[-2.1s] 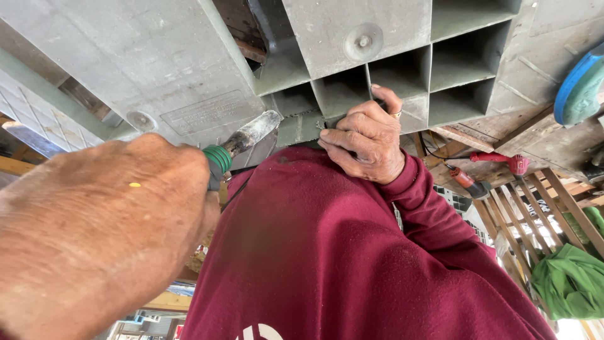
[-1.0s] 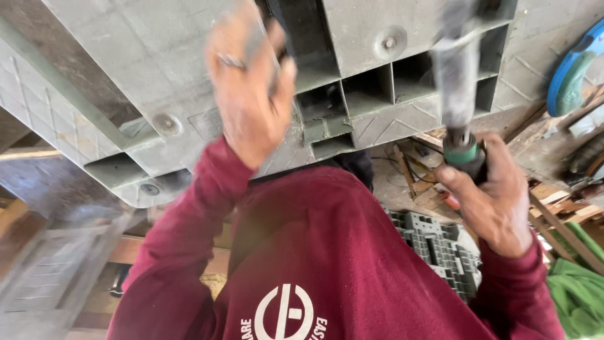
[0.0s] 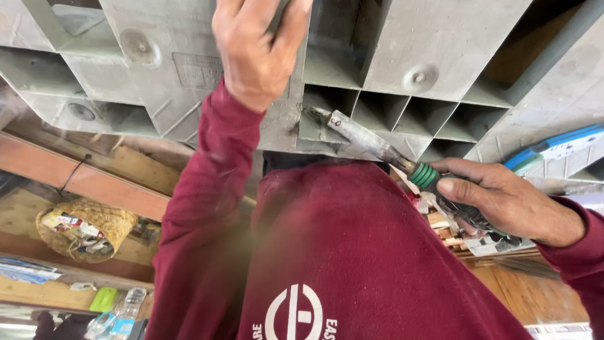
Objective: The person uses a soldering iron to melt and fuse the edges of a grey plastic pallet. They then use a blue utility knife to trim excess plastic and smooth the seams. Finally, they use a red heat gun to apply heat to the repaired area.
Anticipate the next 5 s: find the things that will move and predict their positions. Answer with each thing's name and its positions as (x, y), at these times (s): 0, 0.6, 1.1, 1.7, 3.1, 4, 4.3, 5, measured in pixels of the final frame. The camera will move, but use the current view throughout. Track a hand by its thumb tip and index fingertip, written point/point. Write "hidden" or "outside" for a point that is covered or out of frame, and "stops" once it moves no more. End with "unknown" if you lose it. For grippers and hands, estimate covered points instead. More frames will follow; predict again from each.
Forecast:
soldering iron with green and black handle: (408, 167) (414, 154) (417, 152) (418, 155) (428, 151) (419, 156) stops
right hand: (439, 186)/(419, 182) (443, 168)/(434, 161) (442, 161)/(441, 165) (445, 167)/(438, 168) (460, 160)/(438, 148) (451, 165)/(423, 155) (447, 168)/(418, 158) (451, 164)/(422, 154)

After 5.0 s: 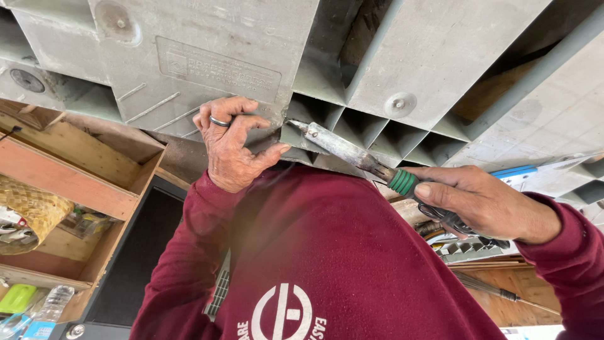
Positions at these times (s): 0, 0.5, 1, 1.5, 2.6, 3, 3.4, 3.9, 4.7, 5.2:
soldering iron with green and black handle: (390, 176) (388, 173) (395, 183) (389, 179) (356, 234) (277, 233) (274, 211) (357, 239) (478, 205) (460, 208)
left hand: (292, 147)/(265, 128) (291, 148)/(265, 128) (292, 147)/(265, 126) (290, 145)/(263, 124) (282, 147)/(288, 139) (278, 162)/(288, 150) (278, 158)/(286, 151) (329, 289)/(349, 256) (462, 224)/(457, 216) (420, 260)/(428, 241)
right hand: (420, 188)/(393, 175) (418, 185)/(391, 174) (425, 196)/(403, 180) (416, 193)/(389, 180) (328, 272)/(346, 245) (247, 263)/(265, 246) (252, 246)/(262, 229) (329, 245)/(344, 240) (471, 222)/(479, 223) (427, 252)/(435, 252)

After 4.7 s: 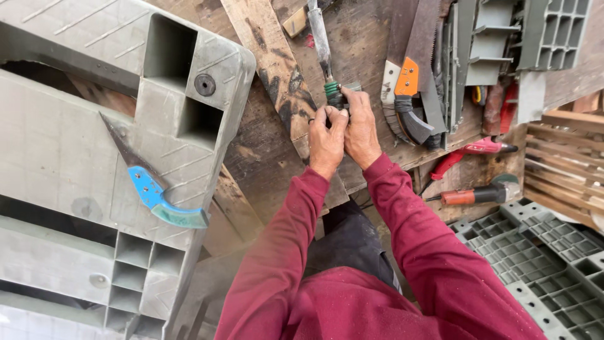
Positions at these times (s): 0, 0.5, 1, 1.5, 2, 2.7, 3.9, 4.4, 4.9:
soldering iron with green and black handle: (329, 80) (333, 107) (333, 107) (333, 107) (333, 107) hidden hidden hidden hidden
red heat gun: (475, 148) (475, 148) (475, 148) (476, 151) (473, 151) (449, 333) outside outside outside
left hand: (344, 113)/(339, 115) (362, 206)/(357, 174) (438, 245)/(435, 220) (463, 176)/(448, 159) (449, 173)/(435, 161) (380, 311)/(382, 283) outside outside outside
right hand: (330, 108)/(342, 87) (358, 188)/(363, 175) (437, 231)/(445, 224) (450, 163)/(467, 162) (444, 161)/(466, 158) (408, 322)/(421, 307) outside outside outside

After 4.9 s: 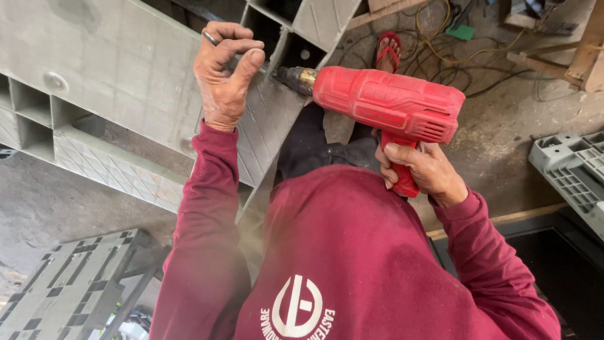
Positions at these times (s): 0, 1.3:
red heat gun: (385, 106) (373, 99)
left hand: (264, 49)/(258, 41) (319, 190)/(321, 181)
right hand: (389, 144)/(378, 132) (374, 139)/(362, 128)

